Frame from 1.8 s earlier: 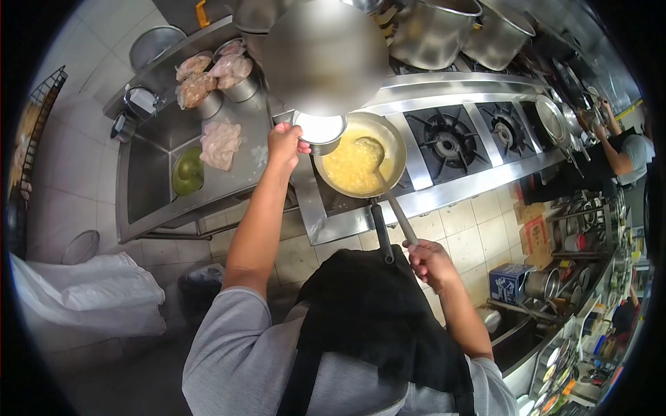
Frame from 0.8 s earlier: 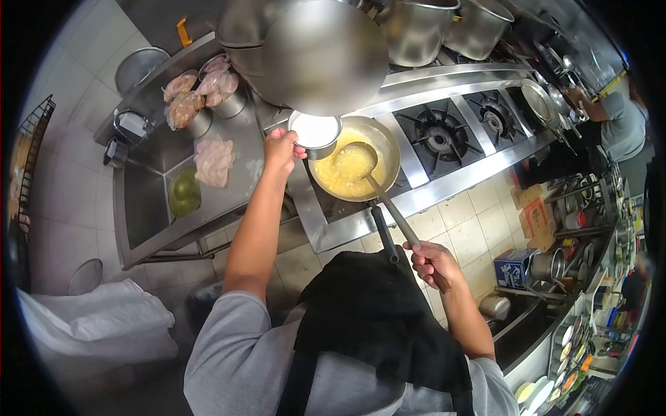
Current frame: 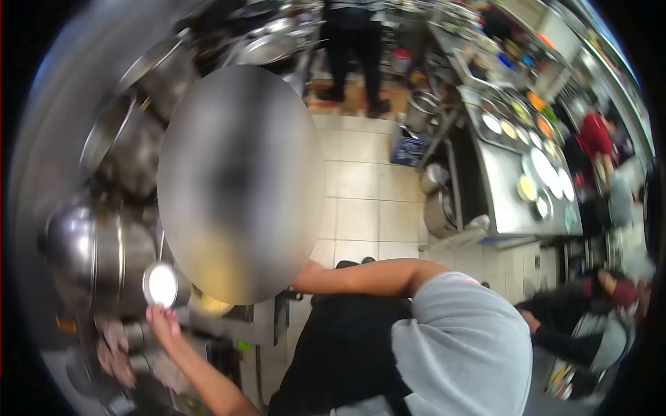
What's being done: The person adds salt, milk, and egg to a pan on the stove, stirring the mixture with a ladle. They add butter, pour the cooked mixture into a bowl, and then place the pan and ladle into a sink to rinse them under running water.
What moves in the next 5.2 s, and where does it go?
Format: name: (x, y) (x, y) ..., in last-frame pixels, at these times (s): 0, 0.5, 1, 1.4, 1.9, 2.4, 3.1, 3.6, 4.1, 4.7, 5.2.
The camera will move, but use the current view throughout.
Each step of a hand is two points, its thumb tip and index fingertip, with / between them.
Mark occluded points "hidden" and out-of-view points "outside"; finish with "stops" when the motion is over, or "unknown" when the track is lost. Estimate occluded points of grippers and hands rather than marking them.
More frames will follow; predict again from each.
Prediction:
long metal ladle: (236, 278) (239, 273) (229, 275) (229, 275) (229, 275) (229, 275) (229, 275) (229, 275) (229, 275) (212, 270) (216, 285)
steel cup of white liquid: (165, 286) (211, 230) (353, 138) (447, 92) (477, 83) (478, 88) (477, 89) (477, 89) hidden hidden hidden
small white bowl of yellow liquid: (527, 188) (527, 188) (527, 188) (527, 188) (527, 188) (526, 188) (518, 189) (466, 176) (252, 291) (165, 322) (160, 302)
left hand: (158, 301)/(156, 301) (193, 247)/(188, 250) (334, 143)/(327, 139) (435, 89)/(434, 87) (471, 79)/(468, 76) (473, 82)/(468, 84) (508, 173)/(500, 172) (459, 182)/(451, 165) (242, 308)/(228, 290) (163, 335)/(155, 323) (155, 313)/(149, 303)
right hand: (295, 282)/(289, 275) (308, 271)/(300, 251) (421, 214)/(415, 213) (483, 207)/(480, 208) (530, 196)/(524, 201) (528, 195)/(525, 197) (528, 195)/(525, 200) (482, 171)/(484, 180) (306, 271)/(300, 253) (272, 288)/(272, 286) (270, 291)/(271, 296)

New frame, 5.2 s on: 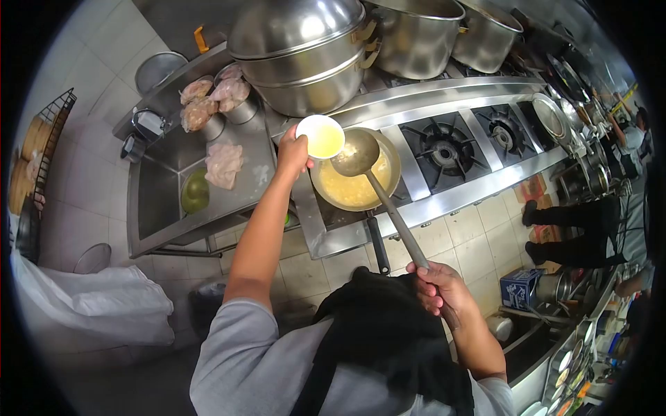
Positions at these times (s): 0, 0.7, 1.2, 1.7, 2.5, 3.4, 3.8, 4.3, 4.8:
long metal ladle: (384, 200) (383, 203) (382, 206) (383, 207) (385, 209) (396, 204) (377, 187) (401, 182) (386, 202)
small white bowl of yellow liquid: (319, 137) (320, 136) (317, 136) (319, 136) (311, 128) (310, 145) (298, 151) (297, 153) (307, 156)
left hand: (304, 136)/(307, 124) (305, 133)/(306, 120) (302, 134)/(302, 121) (302, 134)/(302, 121) (297, 132)/(301, 125) (294, 151)/(299, 140) (284, 158)/(289, 147) (282, 161)/(287, 150) (290, 162)/(296, 151)

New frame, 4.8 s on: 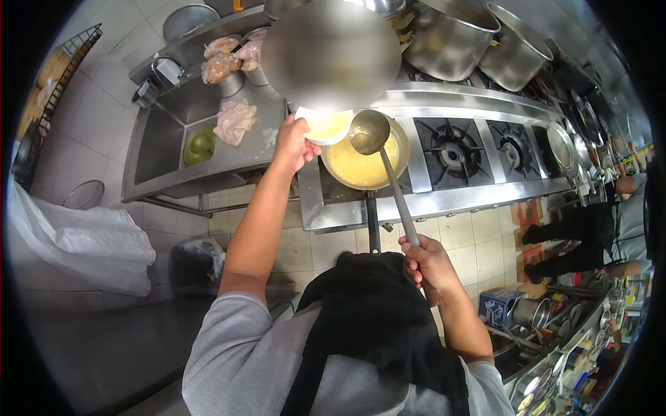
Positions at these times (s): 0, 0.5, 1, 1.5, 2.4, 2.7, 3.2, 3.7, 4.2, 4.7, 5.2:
long metal ladle: (392, 181) (413, 173) (396, 173) (384, 191) (369, 149) stops
small white bowl of yellow liquid: (325, 121) (328, 124) (326, 122) (357, 116) (486, 299) (485, 383) outside outside outside stops
shallow steel mixing bowl: hidden hidden hidden hidden outside outside outside outside outside (496, 310) (335, 144)
left hand: (307, 123)/(314, 114) (311, 127)/(319, 117) (311, 124)/(317, 115) (342, 115)/(351, 107) (487, 296)/(497, 285) (488, 381)/(497, 377) outside outside outside (474, 312)/(476, 304) (317, 148)/(310, 151)
right hand: (407, 242)/(402, 243) (418, 229)/(418, 232) (418, 229)/(423, 219) (411, 239)/(416, 228) (470, 328)/(519, 312) (474, 402)/(505, 397) outside outside outside (495, 394)/(503, 391) (371, 168)/(369, 153)

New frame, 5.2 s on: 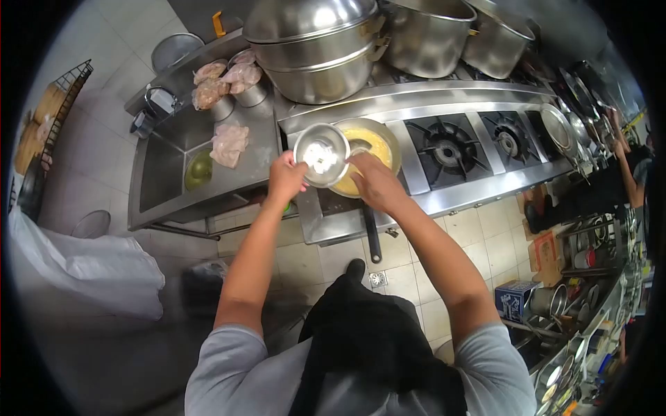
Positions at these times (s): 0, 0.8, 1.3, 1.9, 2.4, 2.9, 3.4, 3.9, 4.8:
shallow steel mixing bowl: (322, 155) (330, 121) (332, 129) (420, 155) (541, 334) outside outside outside outside
left hand: (305, 161)/(298, 165) (317, 140)/(314, 137) (309, 138)/(305, 136) (377, 150)/(367, 156) (524, 316)/(534, 304) outside/(513, 414) (467, 389)/(469, 386) (445, 397)/(449, 388) outside/(440, 415)
right hand: (357, 174)/(354, 160) (326, 137)/(321, 128) (336, 148)/(328, 134) (385, 179)/(385, 165) (490, 344)/(495, 341) outside outside outside outside

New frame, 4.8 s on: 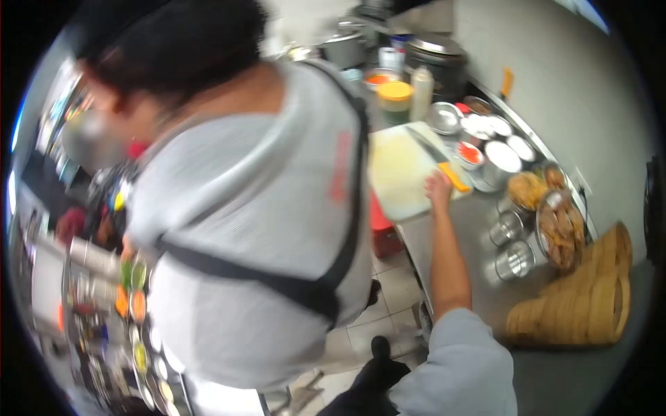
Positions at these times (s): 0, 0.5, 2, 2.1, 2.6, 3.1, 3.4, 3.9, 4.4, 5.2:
white cloth towel: (302, 395) (321, 415) outside outside hidden hidden hidden hidden hidden hidden
left hand: (282, 402)/(287, 399) outside outside outside outside outside outside outside outside outside
right hand: (438, 168)/(434, 168) (388, 320)/(388, 317) outside outside outside unknown

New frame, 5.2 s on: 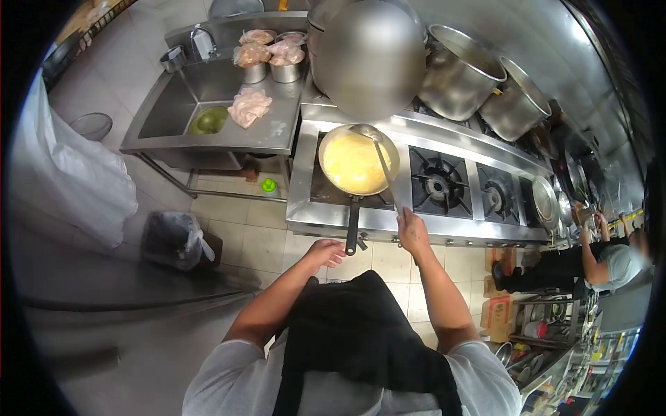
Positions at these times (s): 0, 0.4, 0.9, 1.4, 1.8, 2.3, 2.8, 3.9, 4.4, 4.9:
long metal ladle: (387, 174) (372, 188) (386, 186) (398, 183) (400, 188) (389, 211) (403, 174) (380, 199) (380, 189) (377, 179)
left hand: (343, 241)/(344, 244) (350, 246)/(349, 245) (339, 242)/(340, 245) (290, 265)/(290, 267) (271, 299)/(274, 303) (276, 279)/(276, 280) (271, 291)/(270, 292) (354, 242)/(354, 243) stops
right hand: (402, 215)/(403, 207) (405, 227)/(405, 210) (415, 236)/(418, 225) (407, 229)/(411, 220) (407, 233)/(413, 223) (397, 260)/(398, 251) (413, 217)/(415, 208) (403, 238)/(407, 238) (405, 236)/(407, 227) (400, 217)/(404, 205)

